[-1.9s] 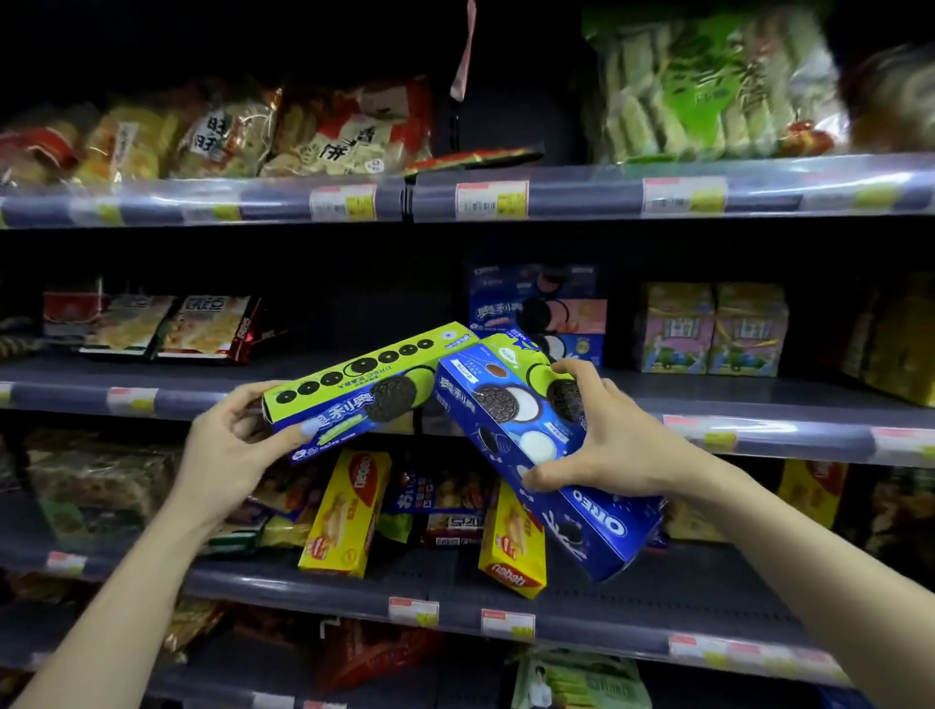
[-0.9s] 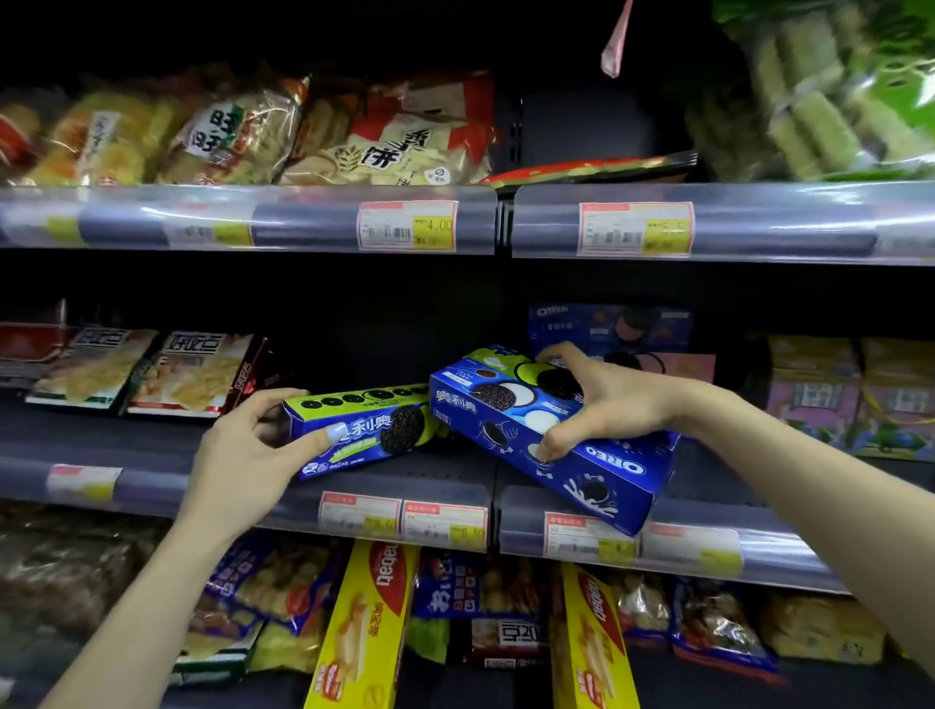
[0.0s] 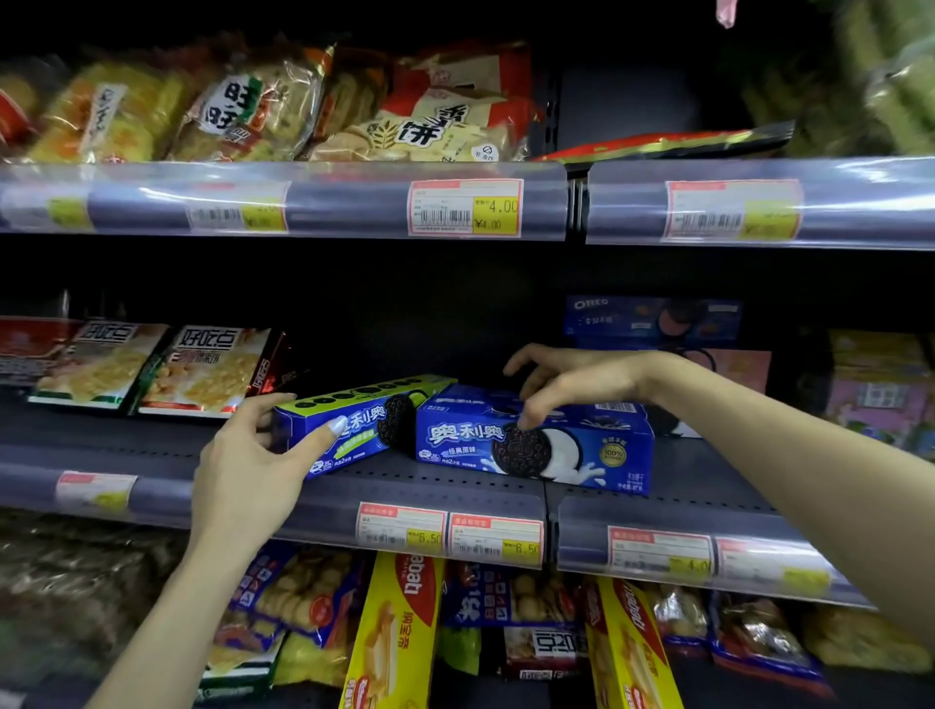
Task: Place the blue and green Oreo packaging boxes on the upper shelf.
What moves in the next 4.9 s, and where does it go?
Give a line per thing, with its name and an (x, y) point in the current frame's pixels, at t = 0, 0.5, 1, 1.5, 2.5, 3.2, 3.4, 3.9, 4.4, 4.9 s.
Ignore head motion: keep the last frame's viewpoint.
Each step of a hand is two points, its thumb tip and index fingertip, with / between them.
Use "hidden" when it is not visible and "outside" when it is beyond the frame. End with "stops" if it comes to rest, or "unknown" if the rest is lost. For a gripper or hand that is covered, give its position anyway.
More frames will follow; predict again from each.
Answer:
green and blue Oreo box: (362, 418) (361, 420) (359, 419) (363, 422) (325, 419) stops
green and blue Oreo box: (504, 398) (504, 398) (504, 398) (504, 398) (504, 398) (492, 417) (492, 419) (483, 417) (469, 416) (466, 417)
blue Oreo box: (533, 441) (530, 443) (526, 444) (547, 450) (774, 457) (729, 441) (713, 436) (687, 431) (666, 428) (665, 425)
left hand: (333, 424)/(294, 391) (336, 425)/(295, 391) (341, 426)/(300, 390) (360, 428)/(316, 395) (485, 410)/(466, 346) (511, 426)/(501, 387) (505, 426)/(500, 387) (491, 426)/(489, 385) (485, 415)/(470, 386) (482, 413)/(467, 385)
right hand: (516, 427)/(500, 378) (559, 458)/(525, 402) (564, 457)/(530, 403) (597, 461)/(561, 399) (839, 471)/(806, 423) (789, 453)/(749, 407) (769, 448)/(734, 406) (738, 439)/(704, 398) (714, 434)/(683, 392) (698, 431)/(675, 386)

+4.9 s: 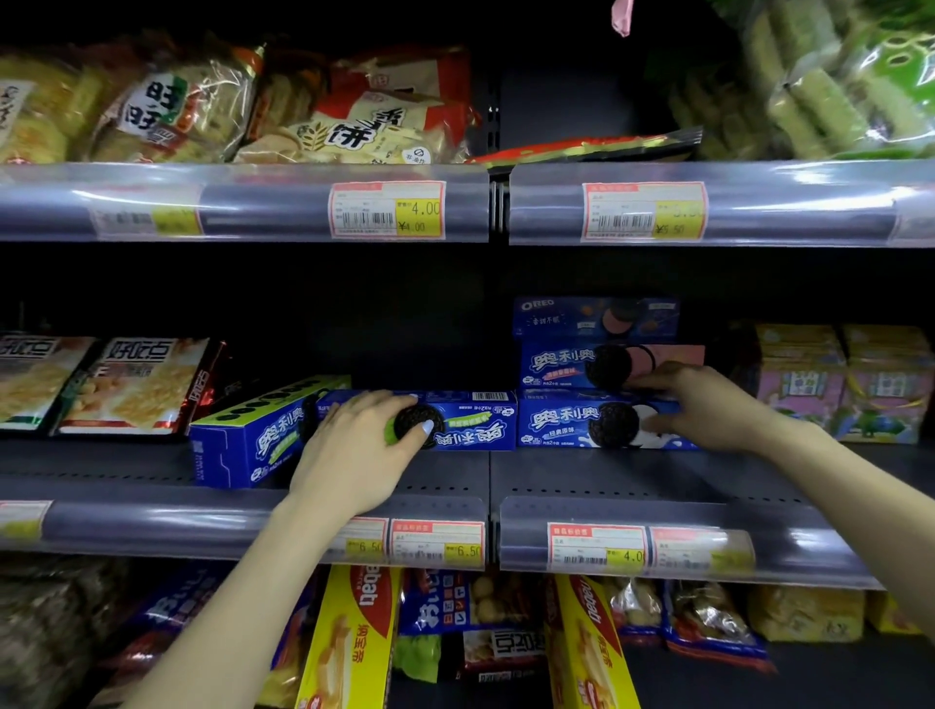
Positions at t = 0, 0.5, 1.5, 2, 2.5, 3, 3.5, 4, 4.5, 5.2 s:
green and blue Oreo box: (267, 430) (313, 393) (277, 397) (311, 417) (335, 443) (343, 442) (343, 442) (355, 443) (377, 440) (377, 437)
green and blue Oreo box: (419, 421) (424, 422) (403, 422) (451, 423) (405, 392) (393, 381) (390, 388) (375, 398) (386, 396) (389, 394)
left hand: (427, 416)/(414, 389) (323, 407)/(303, 359) (197, 403)/(198, 370) (187, 428)/(244, 381) (233, 441)/(281, 393) (297, 368)/(311, 342) (315, 369)/(331, 381) (293, 356)/(311, 385) (290, 361)/(308, 382) (296, 371)/(301, 389)
right hand: (640, 425)/(619, 382) (484, 433)/(485, 371) (432, 433)/(448, 381) (448, 433)/(473, 375) (451, 385)/(472, 351) (439, 350)/(459, 321) (444, 376)/(454, 346) (419, 456)/(437, 391) (425, 464)/(454, 389) (422, 459)/(467, 388)

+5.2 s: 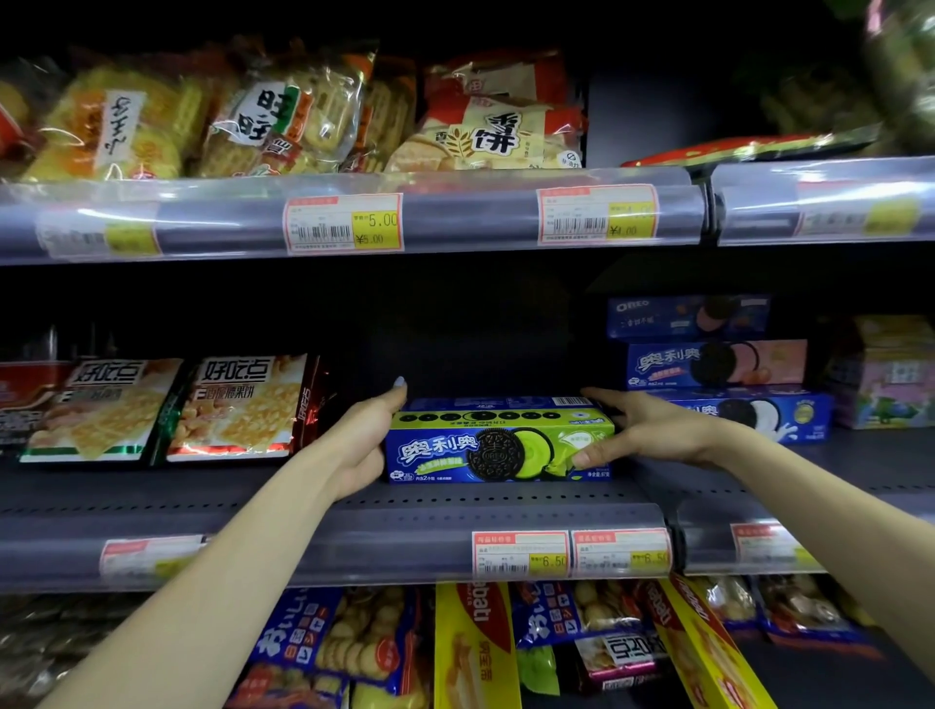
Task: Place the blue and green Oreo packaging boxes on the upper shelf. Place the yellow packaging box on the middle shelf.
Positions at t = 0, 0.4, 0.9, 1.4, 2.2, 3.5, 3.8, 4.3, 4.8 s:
green and blue Oreo box: (498, 447) (499, 445) (500, 446) (500, 446) (503, 444) (455, 421) stops
green and blue Oreo box: (497, 403) (498, 403) (497, 401) (497, 401) (500, 400) (454, 382) stops
yellow Nabati wafer box: (476, 646) (476, 646) (476, 646) (476, 646) (476, 646) (508, 669) (484, 661) (492, 659) (510, 659)
yellow Nabati wafer box: (709, 645) (709, 645) (709, 645) (709, 645) (709, 645) (756, 686) (729, 669) (716, 658) (657, 656)
left hand: (410, 384)/(417, 403) (415, 378)/(412, 390) (416, 376)/(423, 394) (452, 415)/(404, 394) (462, 464)/(419, 385) outside/(527, 646) (529, 702)/(452, 629) (529, 696)/(446, 628) (495, 633)/(459, 631)
right hand: (576, 468)/(575, 392) (580, 467)/(579, 392) (577, 466)/(581, 391) (577, 466)/(581, 393) (575, 465)/(584, 394) (735, 685)/(745, 645) (703, 695)/(733, 655) outside/(730, 647) (664, 708)/(664, 646)

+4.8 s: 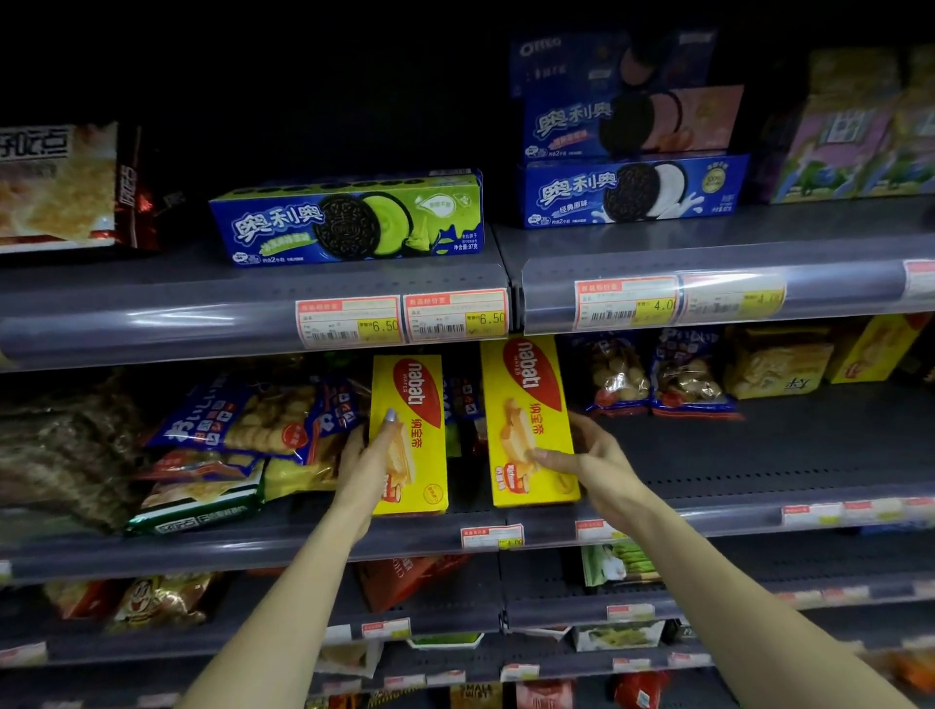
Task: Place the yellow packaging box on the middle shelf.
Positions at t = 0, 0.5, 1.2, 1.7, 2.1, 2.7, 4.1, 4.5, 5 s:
yellow Nabati wafer box: (408, 434) (397, 433) (505, 418) (812, 446) (891, 432) (907, 414) hidden hidden hidden
yellow Nabati wafer box: (529, 421) (444, 428) (557, 413) (894, 408) outside outside (930, 360) (922, 361) (932, 358)
left hand: (390, 414)/(368, 418) (389, 411)/(387, 414) (514, 385)/(503, 385) (720, 483)/(681, 440) (802, 480)/(745, 431) (869, 456)/(788, 408) (890, 458)/(811, 416) (875, 457)/(811, 417) (872, 457)/(808, 419)
right hand: (531, 459)/(547, 418) (443, 459)/(459, 427) (544, 446)/(551, 416) (893, 459)/(873, 425) outside outside (931, 397)/(900, 353) (919, 377)/(920, 345) (908, 378)/(924, 344)

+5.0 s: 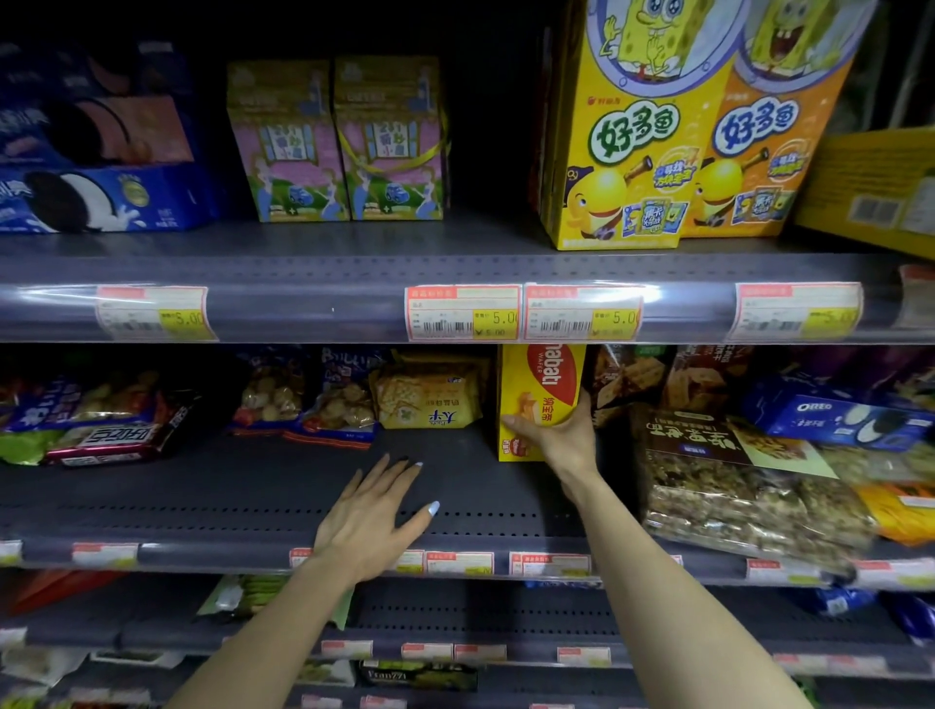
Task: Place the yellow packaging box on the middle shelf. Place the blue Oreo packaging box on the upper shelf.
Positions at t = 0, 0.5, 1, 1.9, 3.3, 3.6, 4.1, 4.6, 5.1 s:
blue Oreo box: (839, 414) (839, 414) (839, 414) (839, 414) (822, 417) (819, 416) (781, 414) (669, 431) (453, 452)
left hand: (432, 502)/(417, 455) (432, 502)/(420, 455) (431, 502)/(419, 455) (435, 502)/(420, 455) (815, 436)/(779, 388) (825, 434)/(787, 396) (769, 430)/(736, 381) (635, 447)/(601, 389) (144, 313)/(153, 283)
right hand: (503, 419)/(554, 384) (502, 416)/(568, 380) (487, 415)/(584, 373) (509, 432)/(595, 378) (887, 477)/(887, 459) (895, 509)/(895, 485) (893, 466)/(899, 448) (740, 471)/(722, 393) (469, 507)/(475, 437)

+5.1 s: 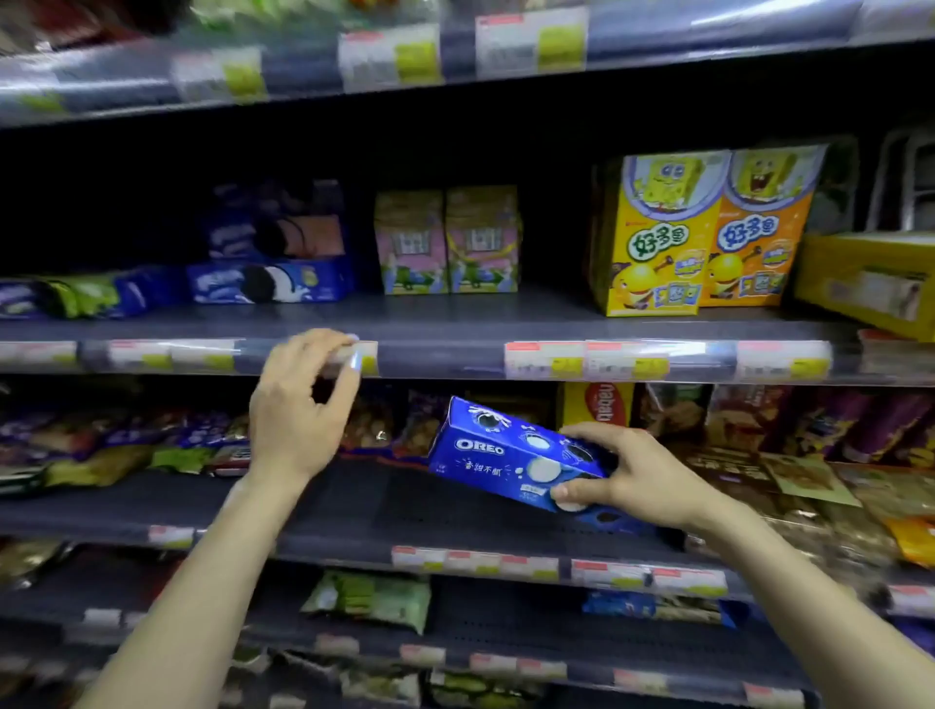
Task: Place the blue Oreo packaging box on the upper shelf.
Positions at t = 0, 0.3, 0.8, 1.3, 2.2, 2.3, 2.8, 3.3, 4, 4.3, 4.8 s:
blue Oreo box: (529, 466) (391, 421) (301, 320) (170, 258) (234, 292) (216, 285) (222, 294) (207, 283) (216, 292) (212, 290) (168, 221)
left hand: (354, 358)/(353, 339) (315, 343)/(310, 306) (221, 324)/(214, 302) (140, 299)/(166, 307) (149, 306)/(154, 330) (151, 306)/(154, 331) (126, 302)/(139, 330) (103, 308)/(116, 333) stops
right hand: (550, 494)/(551, 448) (432, 452)/(443, 404) (319, 321)/(348, 306) (194, 259)/(248, 262) (243, 301)/(273, 262) (237, 303)/(258, 254) (245, 306)/(273, 264) (240, 308)/(260, 251) (245, 309)/(274, 246) (218, 300)/(248, 259) (192, 216)/(223, 201)

